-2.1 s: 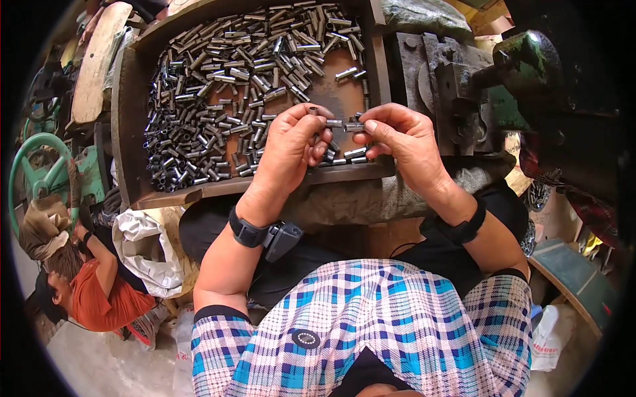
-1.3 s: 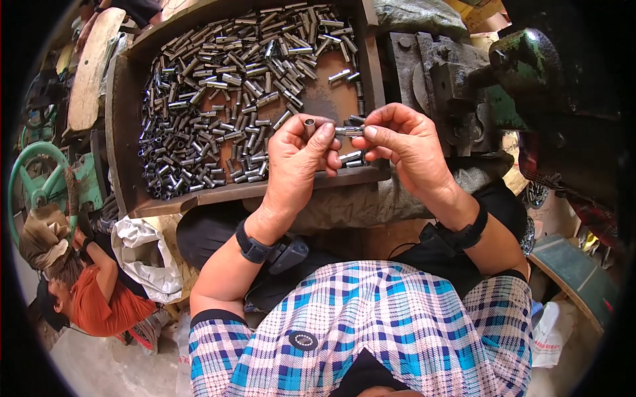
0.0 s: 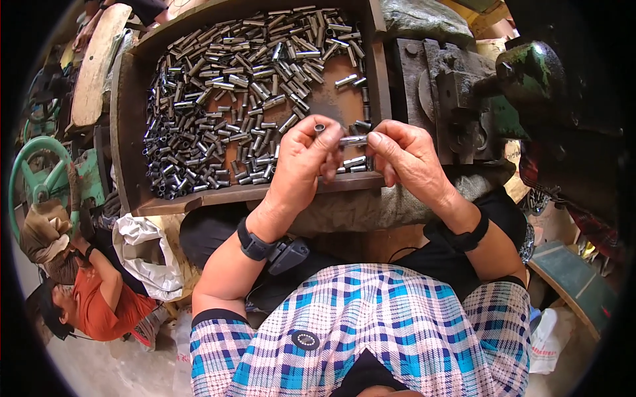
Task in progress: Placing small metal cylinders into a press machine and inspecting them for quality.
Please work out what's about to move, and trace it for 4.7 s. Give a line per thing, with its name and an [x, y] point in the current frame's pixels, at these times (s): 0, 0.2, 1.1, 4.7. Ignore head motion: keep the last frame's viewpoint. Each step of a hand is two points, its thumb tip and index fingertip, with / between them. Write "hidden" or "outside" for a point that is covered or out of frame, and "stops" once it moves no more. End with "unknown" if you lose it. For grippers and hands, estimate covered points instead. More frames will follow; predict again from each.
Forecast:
shiny metal cylinder: [355, 140] [333, 183] [334, 184] [438, 93]
left hand: [336, 126]/[338, 132] [347, 117]/[352, 133] [348, 119]/[349, 127] [436, 93]/[435, 90]
right hand: [373, 135]/[369, 153] [350, 181]/[353, 188] [348, 184]/[348, 191] unknown

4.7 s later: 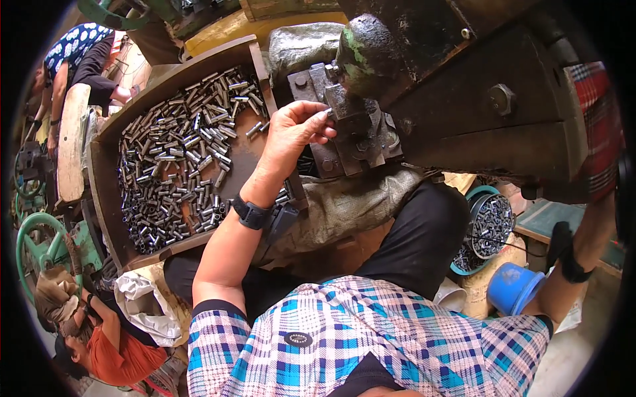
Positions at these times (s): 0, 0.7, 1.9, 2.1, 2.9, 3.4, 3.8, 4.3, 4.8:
shiny metal cylinder: hidden hidden hidden [260, 175] [276, 158] [268, 170] [265, 178] [257, 179] hidden
red plaid cloth: [594, 129] [512, 170] stops
left hand: [325, 113]/[328, 109] [241, 171]/[240, 164] [242, 178]/[234, 175] [254, 177]/[251, 175] [255, 175]/[261, 166] [255, 173]/[260, 169] [259, 183]/[261, 178] [262, 195]/[263, 169] [245, 188]/[241, 189]
right hand: [605, 150]/[604, 123] [541, 240]/[562, 229] [270, 189]/[277, 181] [264, 179]/[270, 177] [279, 149]/[279, 148] [278, 156]/[280, 162] [274, 165]/[278, 166] [256, 176]/[268, 179] [254, 138]/[251, 130]

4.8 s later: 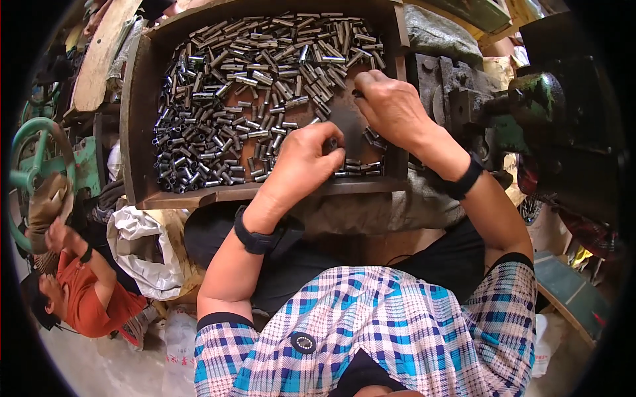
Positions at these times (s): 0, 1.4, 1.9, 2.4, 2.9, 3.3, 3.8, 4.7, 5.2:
shiny metal cylinder: [357, 93] [385, 133] [382, 135] [387, 132] [381, 134] [383, 138] [386, 140] [370, 153] [364, 170]
left hand: [341, 148]/[335, 147] [361, 133]/[359, 129] [362, 132]/[363, 129] [360, 128]/[361, 129] [363, 131]/[365, 131] [370, 139]/[367, 136] [374, 138]/[371, 135] [359, 118]/[361, 125] [379, 123]/[376, 134]
right hand: [365, 98]/[367, 89] [398, 131]/[394, 130] [398, 132]/[393, 130] [398, 134]/[394, 129] [400, 130]/[390, 135] [402, 131]/[395, 140] [402, 131]/[396, 140] [390, 144]/[389, 163] [373, 164]/[373, 179]

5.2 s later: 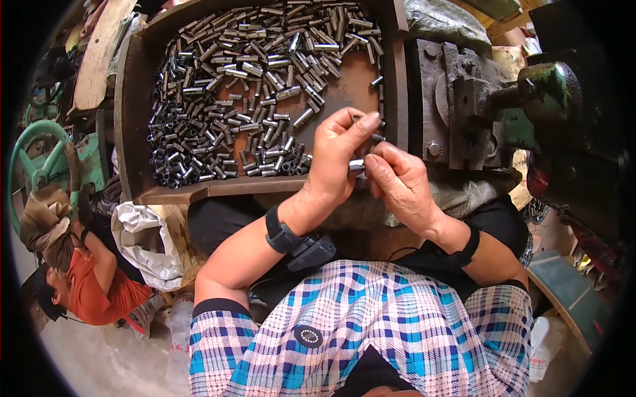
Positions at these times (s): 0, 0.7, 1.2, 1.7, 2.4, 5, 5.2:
shiny metal cylinder: [357, 165] [401, 153] [478, 169] [461, 203] [440, 84] [454, 96] [456, 96]
red plaid cloth: [584, 228] [584, 228] [584, 228] [584, 228] [602, 240] hidden hidden
left hand: [372, 114]/[370, 125] [370, 119]/[371, 127] [412, 161]/[406, 160] [459, 205]/[458, 197] [432, 82]/[428, 81] [449, 95]/[448, 92] [454, 98]/[452, 94]
right hand: [367, 159]/[367, 174] [417, 146]/[420, 153] [491, 169]/[487, 179] [473, 198]/[460, 208] [601, 237]/[610, 228] unknown

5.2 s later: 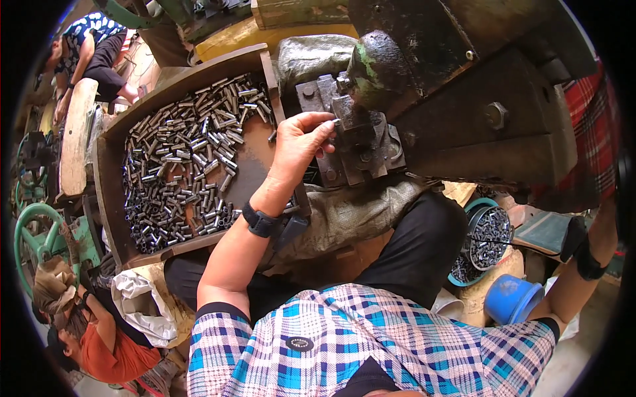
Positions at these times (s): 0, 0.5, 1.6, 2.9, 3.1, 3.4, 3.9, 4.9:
red plaid cloth: hidden [589, 143] [576, 153] [505, 187] stops
left hand: [332, 124]/[334, 120] [331, 124]/[334, 118] [284, 159]/[278, 151] [224, 201]/[217, 196] [232, 201]/[222, 197] [231, 200]/[221, 199] [252, 185]/[257, 182] [258, 190]/[259, 185]

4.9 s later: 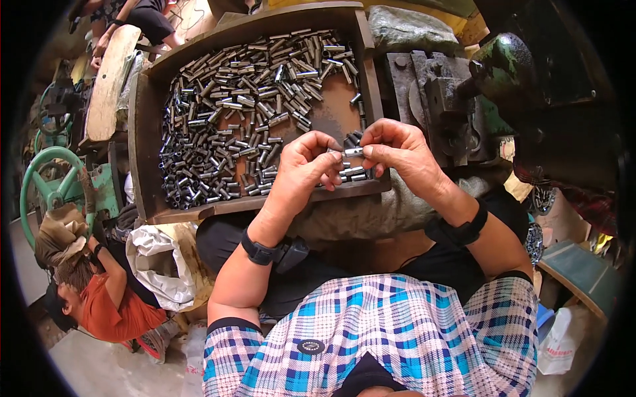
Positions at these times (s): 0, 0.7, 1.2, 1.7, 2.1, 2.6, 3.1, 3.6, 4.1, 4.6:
shiny metal cylinder: [354, 152] [353, 148] [356, 153] [357, 155] [356, 151] [356, 155] [364, 171] [359, 167] [359, 161] [358, 156]
left hand: [337, 153]/[338, 149] [337, 149]/[339, 142] [341, 157]/[344, 147] [344, 161]/[345, 152] [339, 153]/[340, 149] [340, 155]/[339, 151] [349, 175]/[348, 169] [342, 169]/[344, 165] [347, 158]/[348, 155] [348, 154]/[351, 150]
right hand: [367, 150]/[366, 147] [369, 145]/[366, 143] [373, 149]/[368, 146] [373, 153]/[369, 151] [372, 149]/[367, 145] [371, 153]/[368, 151] [377, 160]/[374, 161] [373, 165]/[372, 166] [369, 154]/[367, 155] [370, 150]/[368, 163]

